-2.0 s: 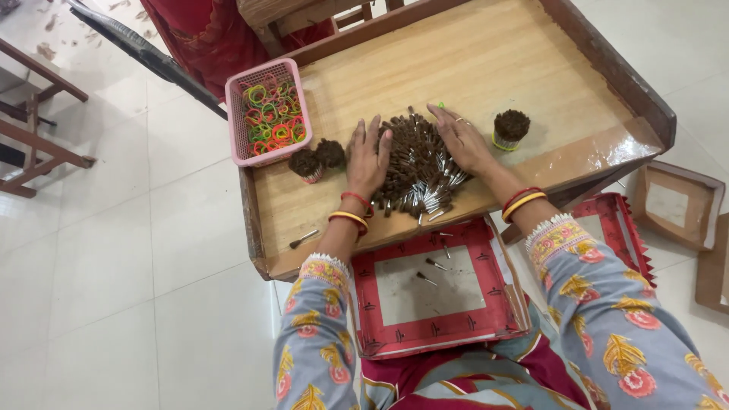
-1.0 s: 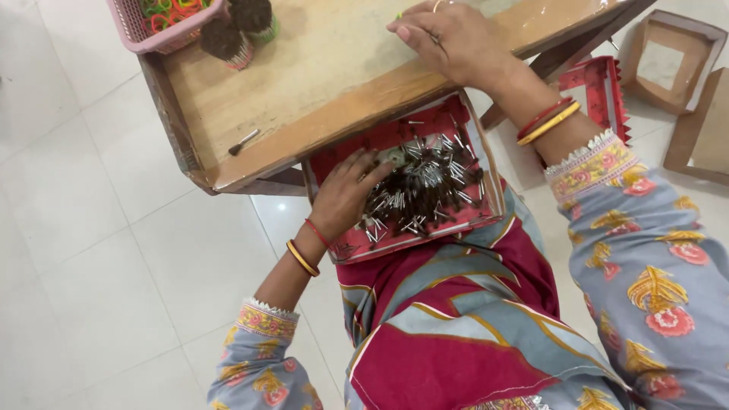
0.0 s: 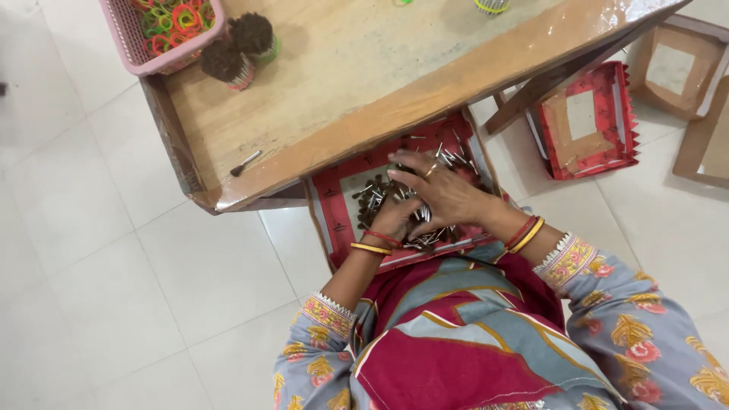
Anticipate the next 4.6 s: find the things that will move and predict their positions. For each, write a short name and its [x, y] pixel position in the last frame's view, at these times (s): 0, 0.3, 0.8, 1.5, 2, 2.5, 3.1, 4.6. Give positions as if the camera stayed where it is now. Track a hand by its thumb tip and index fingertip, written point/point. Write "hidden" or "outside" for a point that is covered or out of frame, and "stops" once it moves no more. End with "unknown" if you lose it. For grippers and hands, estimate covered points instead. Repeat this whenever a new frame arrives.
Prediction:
bundle of brush heads: [415, 211] [415, 209] [361, 202] [375, 223] [405, 220] [415, 219] [411, 226] [408, 223]
left hand: [426, 194]/[424, 168] [420, 198]/[421, 175] [375, 204]/[373, 187] [382, 211]/[372, 202] [402, 202]/[414, 185] [424, 232]/[420, 191] [414, 208]/[417, 192] [414, 208]/[414, 186]
right hand: [411, 235]/[392, 174] [409, 228]/[399, 161] [428, 216]/[416, 193] [407, 202]/[407, 182] [400, 245]/[368, 183] [416, 220]/[400, 160] [407, 251]/[389, 187] [399, 246]/[378, 190]

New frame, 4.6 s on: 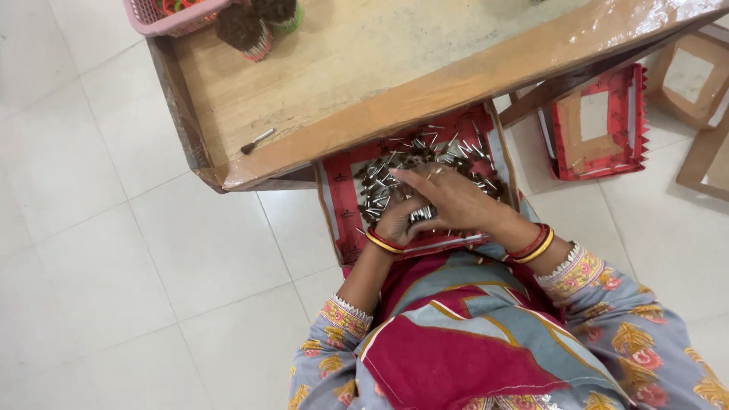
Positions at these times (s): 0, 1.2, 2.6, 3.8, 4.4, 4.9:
bundle of brush heads: [419, 212] [412, 194] [420, 199] [410, 196] [420, 212] [414, 199]
left hand: [428, 197]/[428, 174] [431, 203]/[405, 153] [435, 203]/[406, 151] [414, 177]/[412, 164] [427, 203]/[434, 164] [434, 205]/[432, 158]
right hand: [412, 234]/[398, 176] [421, 195]/[408, 183] [428, 198]/[418, 177] [426, 187]/[422, 177] [419, 233]/[390, 173] [416, 229]/[395, 176]

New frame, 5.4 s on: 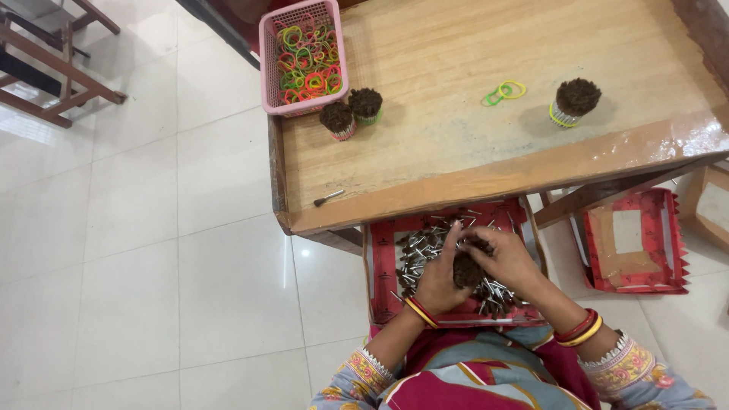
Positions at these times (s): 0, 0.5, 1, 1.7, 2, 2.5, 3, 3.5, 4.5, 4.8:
bundle of brush heads: [467, 270] [467, 268] [447, 259] [458, 271] [454, 270] [451, 264] [458, 270] [458, 279] [457, 281] [459, 259]
left hand: [473, 280]/[451, 222] [475, 281]/[452, 223] [461, 255]/[461, 235] [462, 267]/[471, 256] [462, 267]/[467, 247] [462, 265]/[464, 235] [467, 270]/[470, 243] [470, 272]/[470, 233] [468, 271]/[470, 240] [481, 282]/[433, 223]
right hand: [466, 252]/[461, 237] [465, 252]/[460, 233] [454, 274]/[453, 249] [453, 288]/[439, 226] [456, 285]/[436, 226] [452, 279]/[433, 228] [456, 282]/[444, 229] [454, 292]/[432, 239] [444, 299]/[426, 243] [443, 275]/[447, 247]

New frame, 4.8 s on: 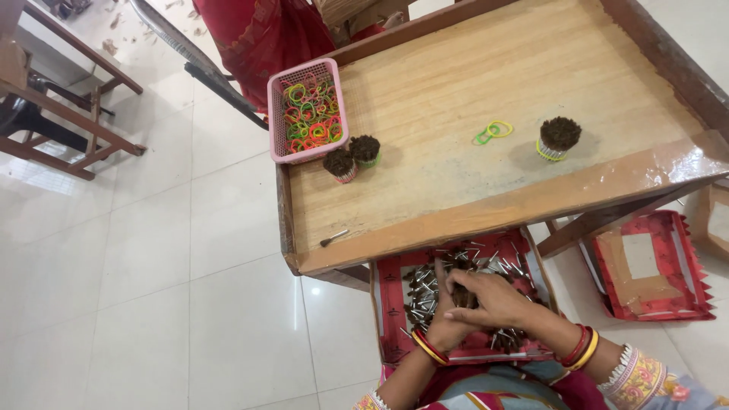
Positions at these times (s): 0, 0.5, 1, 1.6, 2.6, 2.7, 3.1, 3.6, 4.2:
bundle of brush heads: [464, 298] [468, 302] [497, 282] [503, 225] [459, 211] [457, 210] [456, 206] [439, 172] [448, 175]
green rubber band: [484, 137] [484, 137] [484, 137] [470, 186] [475, 212] [480, 213] [472, 208] hidden hidden
left hand: [489, 321]/[436, 263] [459, 282]/[476, 279] [472, 189]/[476, 181] [461, 179]/[454, 171] [479, 240]/[465, 183] [485, 245]/[475, 184] [469, 229]/[460, 176] [408, 164]/[394, 136] [464, 179]/[453, 164]
right hand: [448, 317]/[451, 287] [460, 295]/[462, 287] [492, 268]/[491, 274] [516, 193]/[500, 205] [467, 182]/[458, 191] [469, 181]/[454, 184] [459, 177]/[450, 184] [425, 173]/[436, 161] [459, 320]/[457, 309]

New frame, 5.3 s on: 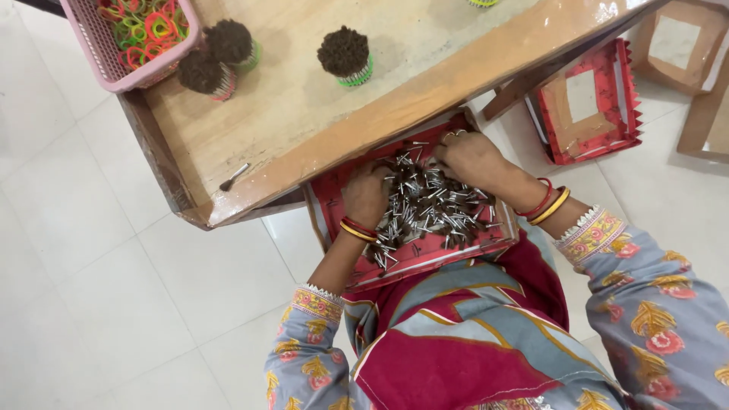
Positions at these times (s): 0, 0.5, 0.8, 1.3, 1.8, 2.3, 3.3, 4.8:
red rubber band: hidden hidden hidden [413, 184] [417, 173] [415, 176] [308, 92] [308, 92]
lime green rubber band: hidden hidden hidden hidden [405, 162] [408, 190] [326, 140] [326, 140]
left hand: [387, 182]/[390, 171] [387, 180]/[388, 178] [393, 171]/[392, 169] [405, 191]/[401, 185] [397, 178]/[401, 148] [411, 183]/[411, 167] [329, 132]/[308, 97] [426, 192]/[431, 174]
right hand: [444, 172]/[444, 158] [439, 159]/[440, 147] [435, 166]/[443, 157] [418, 186]/[410, 173] [419, 165]/[413, 160] [420, 172]/[409, 157] [434, 174]/[424, 155] [416, 232]/[399, 172]

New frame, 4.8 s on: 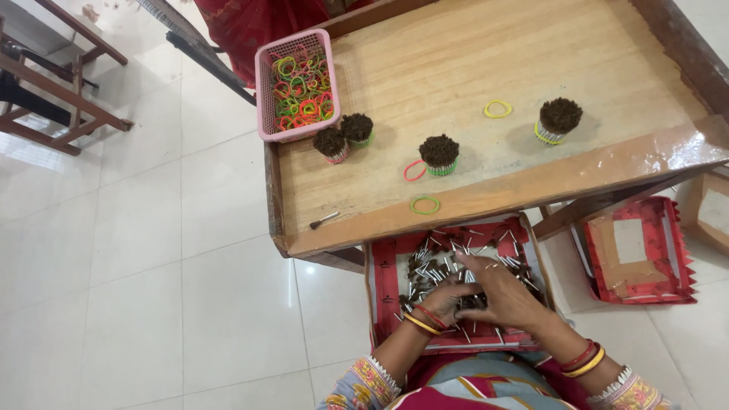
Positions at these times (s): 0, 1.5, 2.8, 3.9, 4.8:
small bunch of brush heads: [469, 298] [463, 312] [459, 281] [421, 277] [453, 300]
left hand: [474, 281]/[481, 267] [474, 297]/[479, 277] [476, 296]/[459, 255] [431, 277]/[422, 259] [451, 273]/[464, 271]
right hand: [462, 313]/[459, 254] [458, 327]/[444, 271] [461, 295]/[450, 284] [463, 284]/[460, 257] [457, 291]/[451, 272]

